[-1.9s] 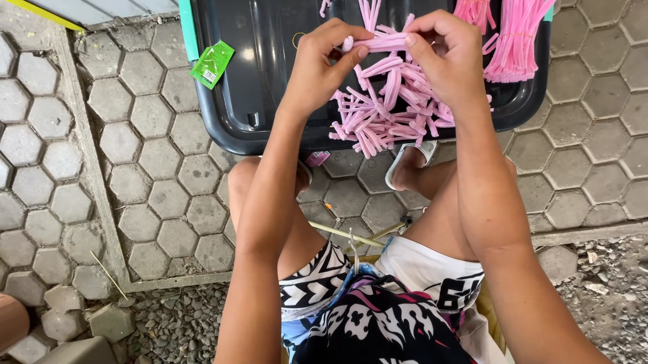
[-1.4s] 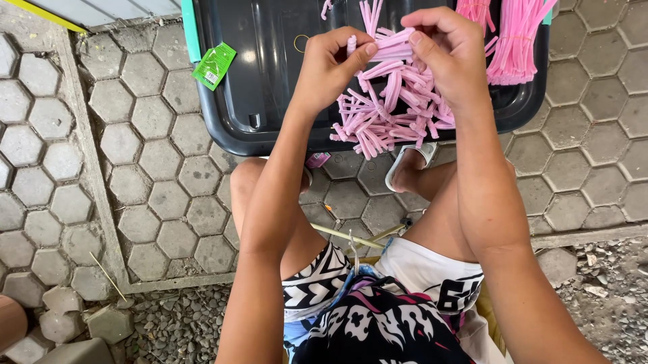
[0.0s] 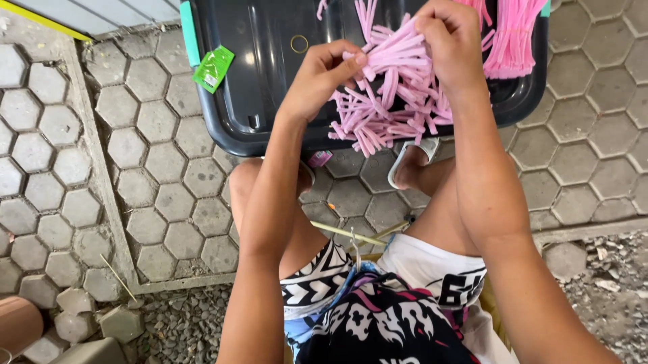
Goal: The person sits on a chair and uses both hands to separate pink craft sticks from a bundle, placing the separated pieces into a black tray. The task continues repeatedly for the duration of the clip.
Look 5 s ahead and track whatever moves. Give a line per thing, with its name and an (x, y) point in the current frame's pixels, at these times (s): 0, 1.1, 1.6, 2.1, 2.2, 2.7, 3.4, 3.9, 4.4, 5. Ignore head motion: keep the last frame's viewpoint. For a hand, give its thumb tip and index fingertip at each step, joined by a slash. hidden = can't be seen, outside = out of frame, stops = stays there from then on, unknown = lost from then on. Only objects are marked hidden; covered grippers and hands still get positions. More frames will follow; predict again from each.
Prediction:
light pink pipe cleaner bunch with twisted ends: (389, 53) (384, 57) (372, 54) (378, 68) (375, 69) (330, 69) (369, 56) (365, 56) (362, 63) (358, 70)
left hand: (366, 58)/(367, 66) (366, 60)/(365, 70) (358, 62)/(360, 68) (365, 59)/(363, 73) (361, 59)/(362, 74) (324, 53)/(332, 60) (367, 68)/(371, 54) (359, 58)/(363, 60) (357, 66)/(362, 67) (352, 75)/(355, 75)
right hand: (419, 23)/(415, 40) (412, 30)/(409, 44) (378, 48)/(371, 20) (373, 52)/(372, 49) (382, 48)/(377, 43) (409, 20)/(409, 29) (376, 43)/(377, 48) (371, 48)/(376, 54) (365, 61)/(370, 57) (365, 61)/(368, 64)

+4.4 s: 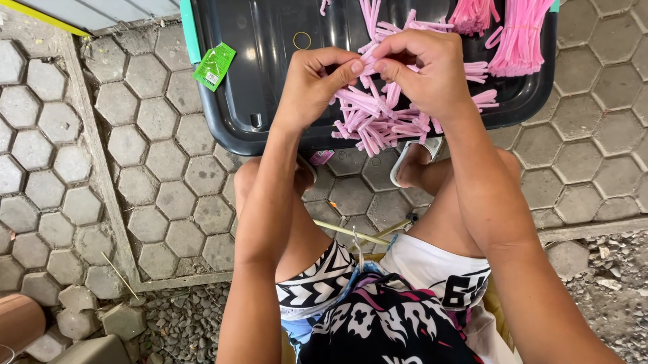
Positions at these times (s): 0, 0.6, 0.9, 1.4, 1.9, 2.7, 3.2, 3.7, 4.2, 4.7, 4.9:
light pink pipe cleaner bunch with twisted ends: (368, 63) (364, 70) (363, 68) (368, 71) (372, 77) (373, 65) (341, 39) (354, 41) (334, 25) (355, 38) (336, 32)
left hand: (363, 65)/(368, 67) (358, 74)/(361, 75) (356, 73)/(359, 78) (358, 77)/(364, 80) (365, 81)/(372, 82) (358, 67)/(363, 61) (332, 39)/(332, 56) (347, 57)/(346, 61) (329, 33)/(334, 42) (350, 52)/(349, 58) (332, 37)/(334, 42)
right hand: (370, 60)/(376, 56) (371, 61)/(374, 64) (371, 59)/(372, 64) (383, 62)/(374, 50) (377, 69)/(374, 64) (399, 35)/(394, 28) (370, 53)/(369, 66) (385, 36)/(392, 43) (363, 62)/(366, 69) (387, 32)/(398, 52) (378, 49)/(388, 69)

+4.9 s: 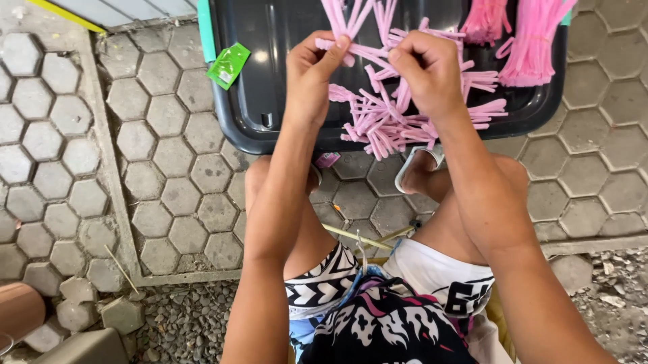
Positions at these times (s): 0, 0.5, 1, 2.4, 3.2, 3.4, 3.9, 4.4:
light pink pipe cleaner bunch with twisted ends: (350, 34) (382, 52) (377, 36) (316, 26) (335, 26) (377, 32) (403, 34) (394, 33)
left hand: (347, 40)/(348, 44) (378, 64)/(373, 73) (374, 54)/(373, 63) (308, 28)/(306, 41) (337, 41)/(340, 46) (373, 53)/(375, 59) (375, 52)/(377, 40) (376, 56)/(376, 54)
right hand: (390, 53)/(399, 73) (408, 31)/(410, 39) (428, 21)/(422, 18) (399, 66)/(395, 76) (410, 38)/(413, 32) (371, 52)/(372, 52) (408, 38)/(402, 48) (390, 49)/(388, 49)

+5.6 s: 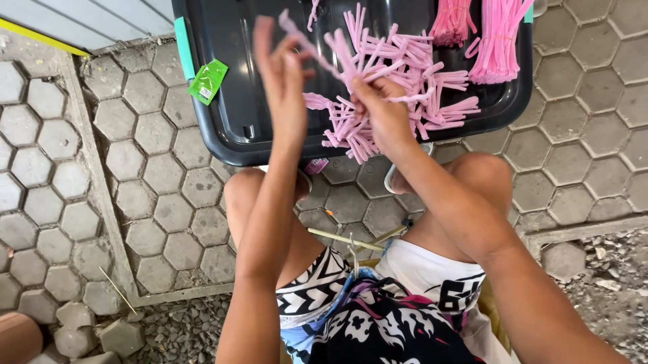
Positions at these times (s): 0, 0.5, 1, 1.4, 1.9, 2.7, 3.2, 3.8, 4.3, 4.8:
light pink pipe cleaner bunch with twisted ends: (354, 71) (351, 77) (346, 78) (341, 78) (347, 80) (343, 86) (344, 85) (357, 81) (370, 88) (358, 89)
left hand: (289, 58)/(263, 23) (343, 79)/(350, 51) (332, 71)/(300, 37) (330, 69)/(295, 34) (308, 56)/(277, 33) (318, 67)/(373, 66) (359, 94)/(371, 82) (354, 88)/(361, 75) (374, 118)/(390, 95) (366, 111)/(381, 98)
right hand: (355, 86)/(350, 87) (351, 87)/(352, 96) (347, 91)/(350, 97) (346, 91)/(348, 100) (346, 89)/(350, 97) (340, 101)/(341, 104) (342, 111)/(354, 123) (373, 60)/(378, 60) (381, 54)/(381, 54) (364, 80)/(367, 70)

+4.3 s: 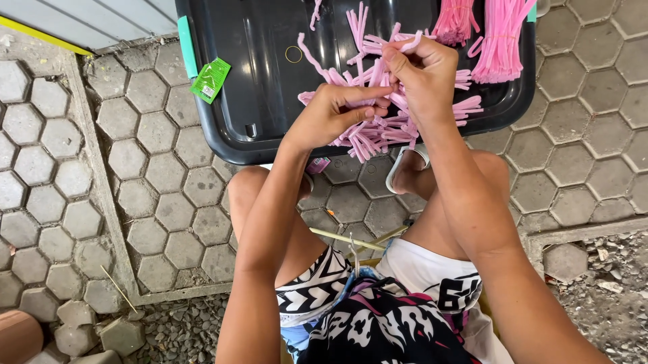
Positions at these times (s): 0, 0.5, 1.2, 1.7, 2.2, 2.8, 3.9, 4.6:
light pink pipe cleaner bunch with twisted ends: (373, 83) (360, 84) (355, 106) (352, 99) (340, 68) (344, 67) (337, 67) (331, 68)
left hand: (376, 113)/(393, 90) (368, 105)/(384, 92) (370, 120)/(390, 139) (340, 84)/(384, 91) (326, 63)/(355, 27) (340, 58)/(352, 27) (349, 60)/(350, 52) (342, 60)/(339, 52)
right hand: (384, 48)/(384, 48) (367, 74)/(370, 65) (348, 89)/(343, 90) (370, 57)/(351, 59) (350, 73)/(348, 53) (354, 71)/(356, 51) (348, 81)/(345, 89) (345, 81)/(350, 62)

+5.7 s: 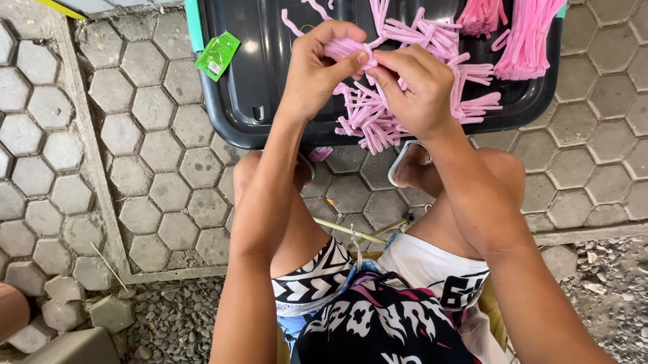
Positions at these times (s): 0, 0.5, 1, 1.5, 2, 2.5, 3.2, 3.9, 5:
light pink pipe cleaner bunch with twisted ends: (352, 53) (349, 61) (341, 61) (364, 36) (353, 38) (378, 63) (374, 64) (379, 68) (374, 67)
left hand: (369, 55)/(364, 38) (370, 68)/(364, 54) (327, 28)/(360, 54) (348, 42)/outside (357, 42)/(366, 44) (389, 88)/(388, 95) (376, 58)/(369, 65) (378, 63)/(371, 75) (375, 55)/(373, 65)
right hand: (369, 62)/(374, 55) (371, 70)/(381, 84) (358, 75)/(357, 77) (364, 59)/(364, 73) (374, 59)/(381, 48) (380, 56)/(390, 68) (376, 56)/(384, 61) (374, 59)/(378, 49) (372, 53)/(380, 52)

